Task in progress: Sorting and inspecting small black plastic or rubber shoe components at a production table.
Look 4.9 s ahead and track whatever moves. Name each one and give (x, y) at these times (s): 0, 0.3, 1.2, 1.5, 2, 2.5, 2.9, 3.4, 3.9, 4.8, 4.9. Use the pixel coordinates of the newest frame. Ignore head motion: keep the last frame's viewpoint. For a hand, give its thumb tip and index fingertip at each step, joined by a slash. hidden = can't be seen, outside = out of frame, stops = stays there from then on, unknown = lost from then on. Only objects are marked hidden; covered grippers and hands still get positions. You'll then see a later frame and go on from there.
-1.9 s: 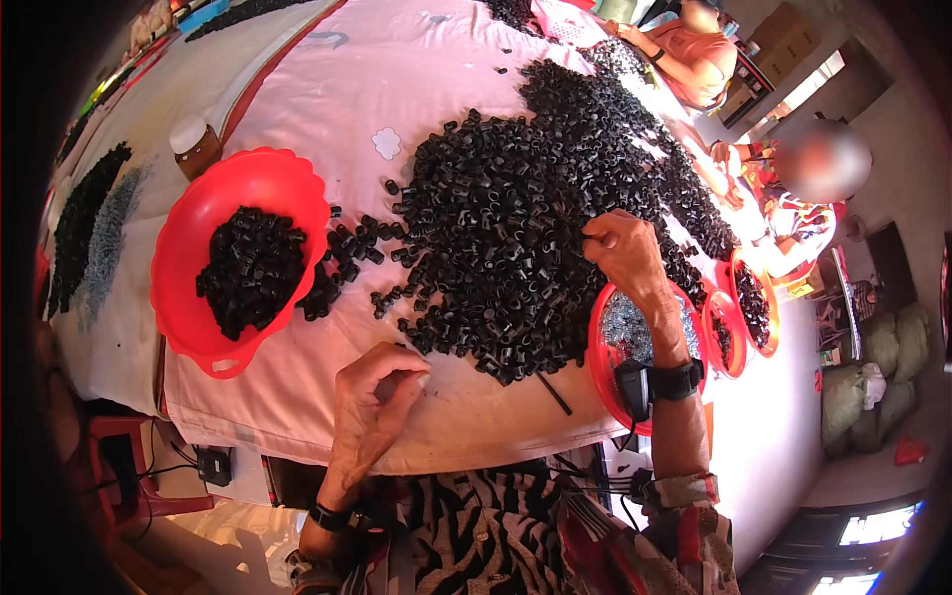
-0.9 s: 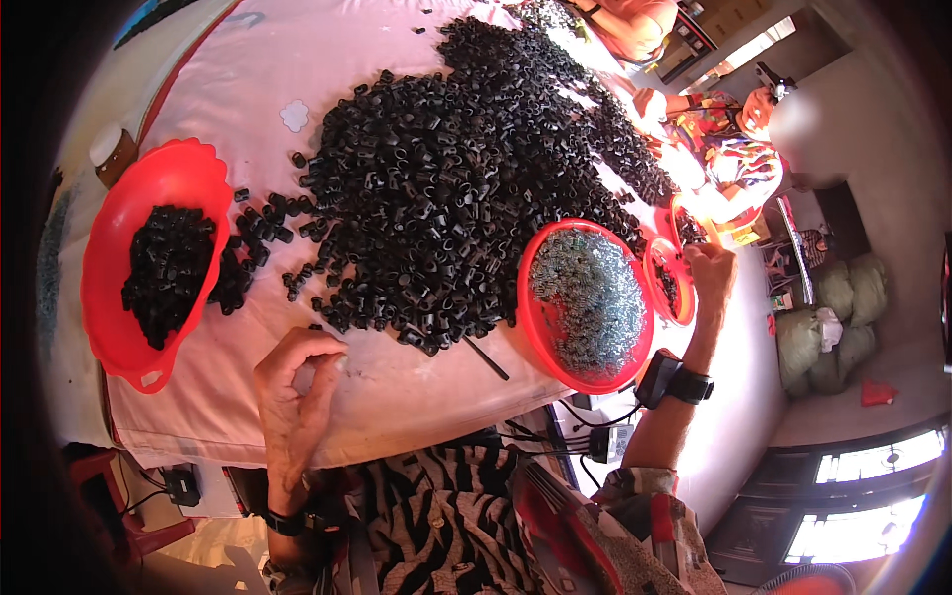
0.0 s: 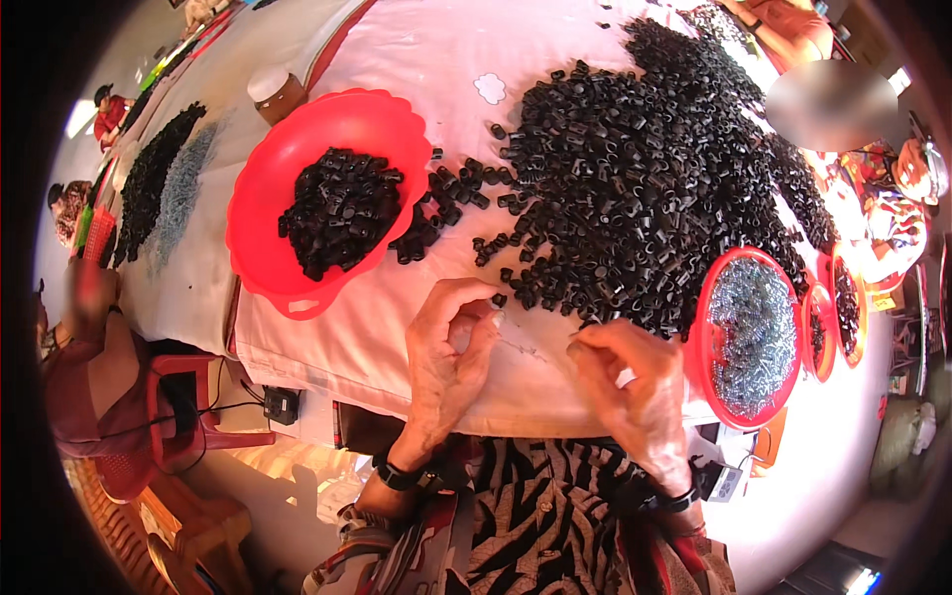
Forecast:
left hand: (494, 321)/(494, 291) (480, 315)/(479, 266) (512, 294)/(516, 244) (503, 268)/(521, 218) (478, 214)/(514, 169) (474, 209)/(492, 172) (493, 241)/(515, 195) (510, 295)/(528, 260) (499, 339)/(509, 307) (504, 323)/(504, 310) (503, 323)/(502, 310)
right hand: (584, 350)/(586, 342) (555, 360)/(555, 352) (555, 362)/(556, 354) (554, 363)/(555, 355) (550, 367)/(554, 357) (548, 367)/(553, 360) (550, 367)/(554, 358) (551, 366)/(555, 357) (561, 361)/(559, 351) (559, 386)/(557, 377) (561, 389)/(559, 381)

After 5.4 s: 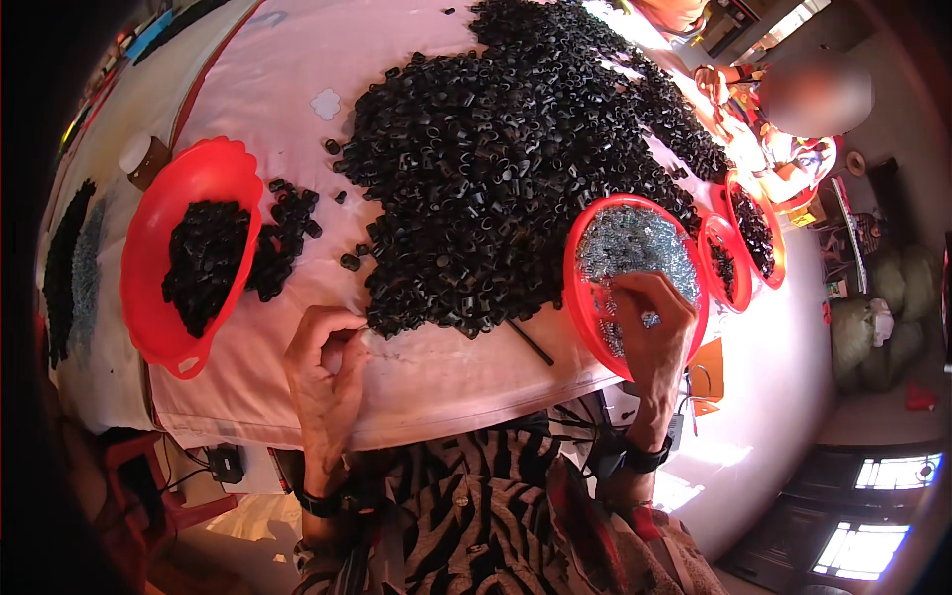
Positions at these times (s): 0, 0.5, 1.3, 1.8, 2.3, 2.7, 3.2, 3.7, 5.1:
black plastic cord-lock shell: (350, 262) (350, 262) (350, 262) (350, 262) (350, 262) (350, 279) (350, 300) (354, 328) (343, 330)
left hand: (361, 338)/(358, 324) (360, 338)/(358, 323) (360, 335)/(358, 323) (363, 333)/(361, 321) (374, 332)/(368, 322) (352, 297)/(361, 252) (350, 312)/(351, 291) (353, 334)/(345, 317) (351, 345)/(343, 326)
right hand: (622, 295)/(618, 282) (609, 291)/(600, 283) (614, 313)/(612, 301) (598, 304)/(595, 294) (601, 314)/(598, 298) (598, 317)/(601, 311) (535, 347)/(536, 333) (420, 352)/(414, 337) (463, 324)/(460, 311)

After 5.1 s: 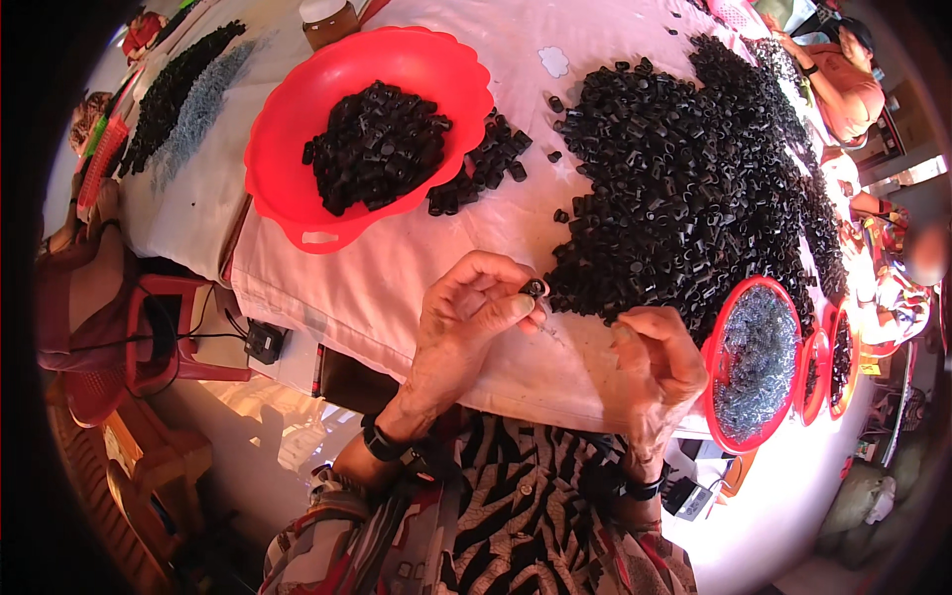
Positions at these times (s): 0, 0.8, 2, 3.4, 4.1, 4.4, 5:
black plastic cord-lock shell: (533, 289) (532, 287) (545, 292) (592, 327) (592, 319) stops
left hand: (526, 305)/(523, 283) (520, 296)/(528, 271) (532, 300)/(540, 276) (581, 341)/(590, 322) (577, 328)/(585, 314) (577, 320)/(585, 309) (582, 322)/(584, 314)
right hand: (624, 331)/(629, 318) (557, 322)/(557, 307) (571, 362)/(565, 342) (609, 331)/(619, 321) (593, 337)/(609, 309) (573, 339)/(603, 302) (586, 336)/(603, 307)

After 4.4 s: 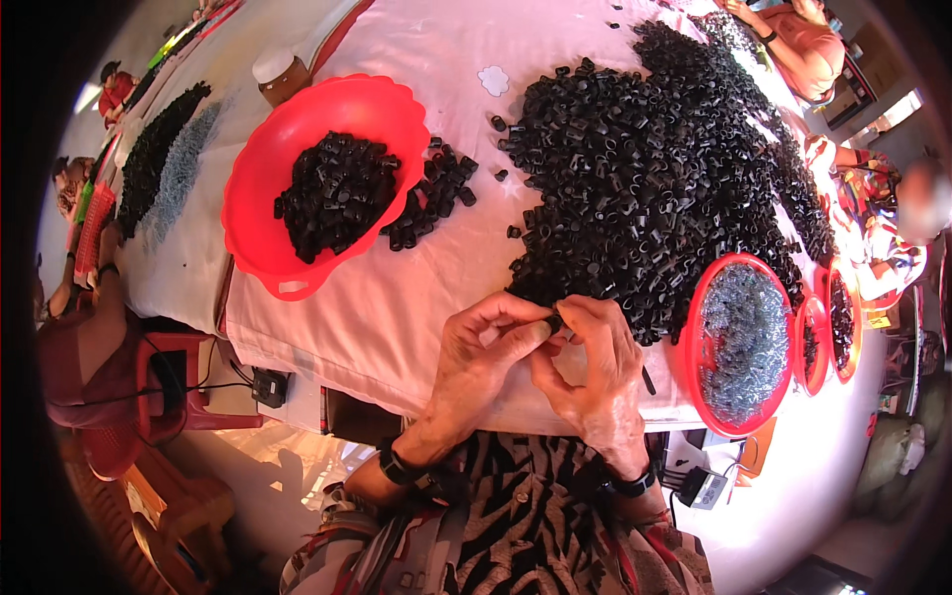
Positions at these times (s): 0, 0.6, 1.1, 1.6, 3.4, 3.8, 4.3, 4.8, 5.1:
black plastic cord-lock shell: (553, 321) (552, 324) (548, 318) (447, 253) hidden hidden hidden hidden hidden
black plastic cord-lock shell: hidden hidden hidden hidden (478, 297) (494, 309) (514, 312) (540, 328) (537, 330)
left hand: (542, 329)/(549, 318) (547, 330)/(548, 323) (540, 328)/(545, 312) (441, 277)/(434, 252) (471, 309)/(473, 288) (483, 319)/(486, 298) (504, 322)/(507, 302) (528, 342)/(530, 321) (527, 344)/(530, 325)
right hand: (543, 348)/(561, 308) (555, 343)/(562, 313) (561, 356)/(579, 333) (583, 357)/(589, 346) (713, 352)/(712, 343) (700, 349)/(699, 337) (702, 364)/(704, 348) (575, 334)/(584, 321) (556, 336)/(565, 325)

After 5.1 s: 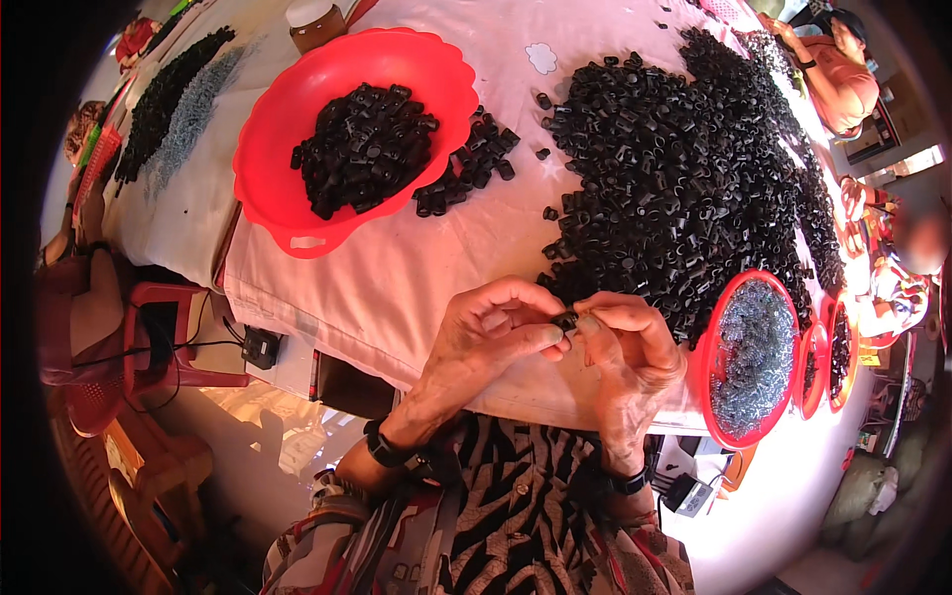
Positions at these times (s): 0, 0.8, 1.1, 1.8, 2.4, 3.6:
black plastic cord-lock shell: (565, 320) (512, 274) (502, 265) (508, 268) (581, 318) (583, 319)
small black plastic insert: hidden (617, 336) hidden hidden (606, 317) (593, 312)
left hand: (554, 333)/(558, 314) (510, 296)/(513, 269) (493, 281)/(497, 253) (499, 282)/(504, 257) (571, 332)/(579, 310) (570, 332)/(580, 312)
right hand: (584, 328)/(597, 318) (618, 326)/(627, 314) (574, 322)/(569, 309) (557, 311)/(550, 292) (608, 338)/(620, 315) (594, 324)/(605, 314)

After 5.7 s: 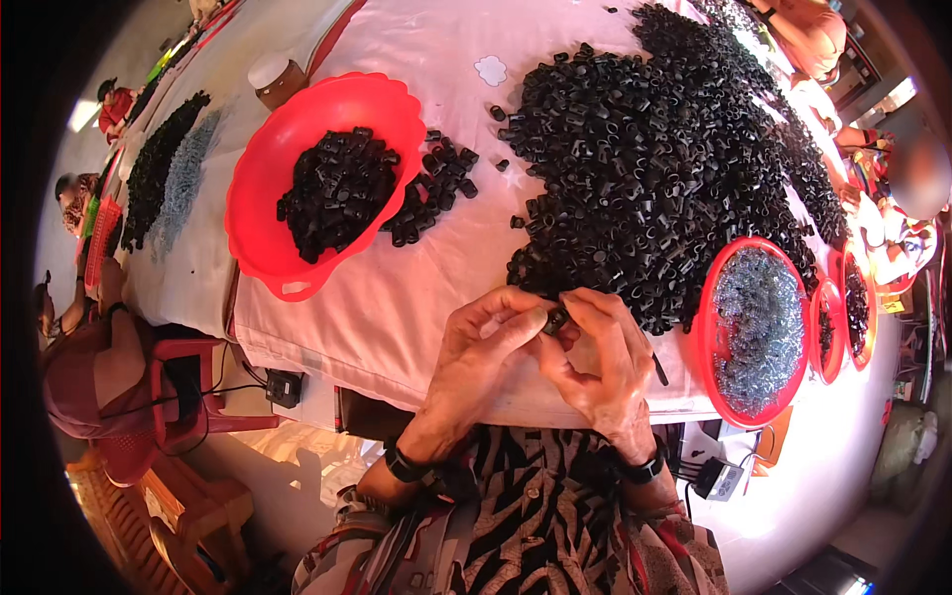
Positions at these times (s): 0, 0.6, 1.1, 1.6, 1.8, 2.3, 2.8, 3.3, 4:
black plastic cord-lock shell: hidden hidden hidden hidden hidden hidden hidden (496, 266) (507, 306)
left hand: (544, 320)/(549, 313) (559, 330)/(561, 317) (378, 236)/(367, 205) (524, 300)/(539, 259) (543, 300)/(555, 262) (514, 269)/(526, 250) (517, 264)/(530, 252) (482, 279)/(490, 260) (503, 322)/(513, 291)
right hand: (553, 335)/(574, 303) (564, 338)/(578, 303) (603, 347)/(608, 330) (655, 361)/(660, 345) (680, 367)/(687, 350) (761, 366)/(763, 350) (749, 358)/(752, 346) (737, 347)/(739, 336) (719, 338)/(718, 327)

